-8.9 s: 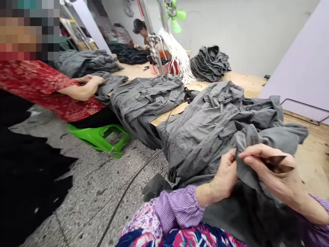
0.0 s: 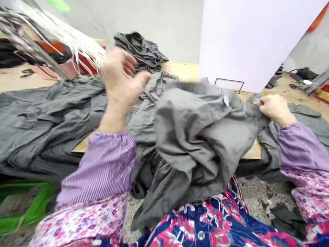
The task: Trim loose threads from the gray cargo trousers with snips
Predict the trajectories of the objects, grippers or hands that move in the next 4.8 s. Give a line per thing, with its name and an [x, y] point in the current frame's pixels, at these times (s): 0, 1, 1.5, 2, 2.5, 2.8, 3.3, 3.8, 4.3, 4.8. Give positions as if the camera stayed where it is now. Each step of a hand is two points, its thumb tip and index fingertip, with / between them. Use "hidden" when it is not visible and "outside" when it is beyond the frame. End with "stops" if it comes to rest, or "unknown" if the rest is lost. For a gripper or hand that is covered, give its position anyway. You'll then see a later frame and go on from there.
gray cargo trousers: [198, 141] [221, 136] [201, 133] [185, 130] [186, 132] [179, 134] [181, 125] [170, 132] [166, 134] [173, 124]
small metal thread snips: hidden hidden hidden [235, 75] [229, 108] [225, 129] [227, 148] [208, 146] [205, 145] [214, 149]
left hand: [142, 66]/[132, 68] [203, 194]/[188, 144] unknown

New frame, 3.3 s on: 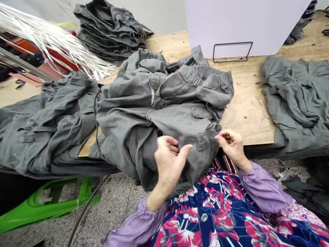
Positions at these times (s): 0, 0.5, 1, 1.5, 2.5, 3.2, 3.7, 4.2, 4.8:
gray cargo trousers: [167, 120] [158, 129] [152, 132] [155, 120] [156, 123] [157, 125] [156, 127] stops
small metal thread snips: [228, 139] [206, 139] [201, 138] [211, 144] [206, 144] [203, 144] [205, 139] [212, 124] [204, 118]
left hand: [188, 143]/[173, 140] [195, 142]/[195, 147] [196, 140]/[189, 141] [196, 140]/[186, 142] [194, 144]/[185, 142] [195, 144]/[188, 140] [195, 144]/[189, 137] [191, 146]/[183, 143] [190, 117]/[192, 121]
right hand: [216, 136]/[218, 140] [200, 137]/[202, 142] [197, 137]/[201, 142] [198, 145]/[202, 148] [206, 147]/[205, 145] [205, 147]/[204, 146] [206, 144]/[205, 142] [205, 126]/[206, 120] [205, 120]/[205, 119]

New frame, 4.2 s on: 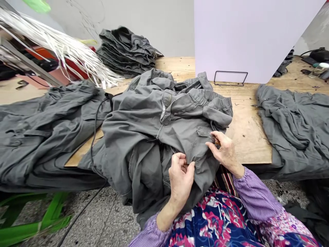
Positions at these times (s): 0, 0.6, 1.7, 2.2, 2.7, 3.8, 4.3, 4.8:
small metal thread snips: [216, 141] [208, 134] [218, 129] [205, 121] [221, 128] [232, 128] [211, 131] [210, 128]
left hand: [194, 161]/[187, 157] [195, 132]/[197, 136] [191, 126]/[191, 130] [199, 119]/[200, 124] [195, 130]/[196, 134] [201, 122]/[201, 125] [203, 123]/[203, 125] [203, 123]/[203, 126]
right hand: [208, 142]/[210, 136] [209, 136]/[208, 135] [216, 130]/[216, 130] [206, 125]/[211, 127] [214, 130]/[217, 129] [220, 130]/[220, 132] [211, 132]/[212, 130] [215, 129]/[216, 132]

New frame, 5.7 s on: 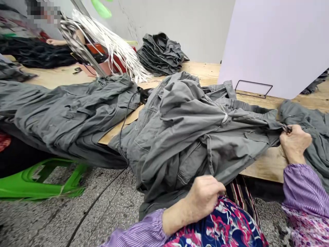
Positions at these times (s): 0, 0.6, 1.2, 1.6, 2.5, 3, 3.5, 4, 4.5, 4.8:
gray cargo trousers: [203, 137] [205, 139] [218, 152] [205, 148] [200, 145] [193, 146] [191, 143] [206, 144] [192, 143] [194, 142]
small metal thread snips: [287, 130] [213, 154] [249, 193] [208, 166] [204, 114] [198, 133] [197, 148] [175, 233] [199, 143] [198, 141]
left hand: [215, 189]/[224, 193] [191, 149]/[181, 140] [183, 199]/[177, 202] [170, 170]/[170, 169] [158, 147]/[157, 144] [182, 188]/[177, 200] [175, 158]/[174, 153] [146, 179]/[150, 183] [177, 146]/[176, 142] [180, 140]/[184, 144]
right hand: [284, 130]/[285, 127] [215, 152]/[214, 143] [253, 189]/[241, 187] [214, 163]/[200, 150] [205, 116]/[201, 105] [192, 136]/[193, 136] [188, 149]/[192, 153] [176, 230]/[174, 235] [198, 142]/[196, 145] [195, 142]/[197, 142]

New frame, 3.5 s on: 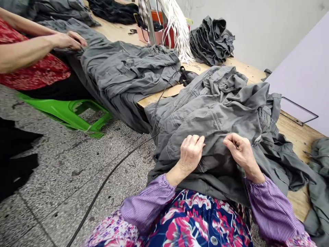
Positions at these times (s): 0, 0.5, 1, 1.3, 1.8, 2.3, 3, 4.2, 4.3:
gray cargo trousers: [226, 137] [235, 144] [228, 138] [227, 138] [228, 141] [230, 134] [233, 134] [244, 139] [245, 139]
small metal thread snips: [234, 144] [190, 207] [233, 141] [232, 139] [219, 132] [215, 132] [252, 166] [258, 179] [263, 173]
left hand: [203, 144]/[203, 139] [170, 151]/[172, 155] [212, 134]/[213, 130] [214, 130]/[216, 136] [213, 128]/[213, 131] [211, 126]/[211, 130] [257, 142]/[260, 138] [251, 155]/[247, 158] [252, 154]/[248, 157]
right hand: [224, 141]/[226, 147] [190, 205]/[188, 208] [232, 139]/[229, 141] [228, 137]/[229, 138] [223, 135]/[226, 137] [217, 136]/[219, 140] [259, 171]/[254, 169] [257, 178]/[256, 176] [259, 173]/[259, 170]

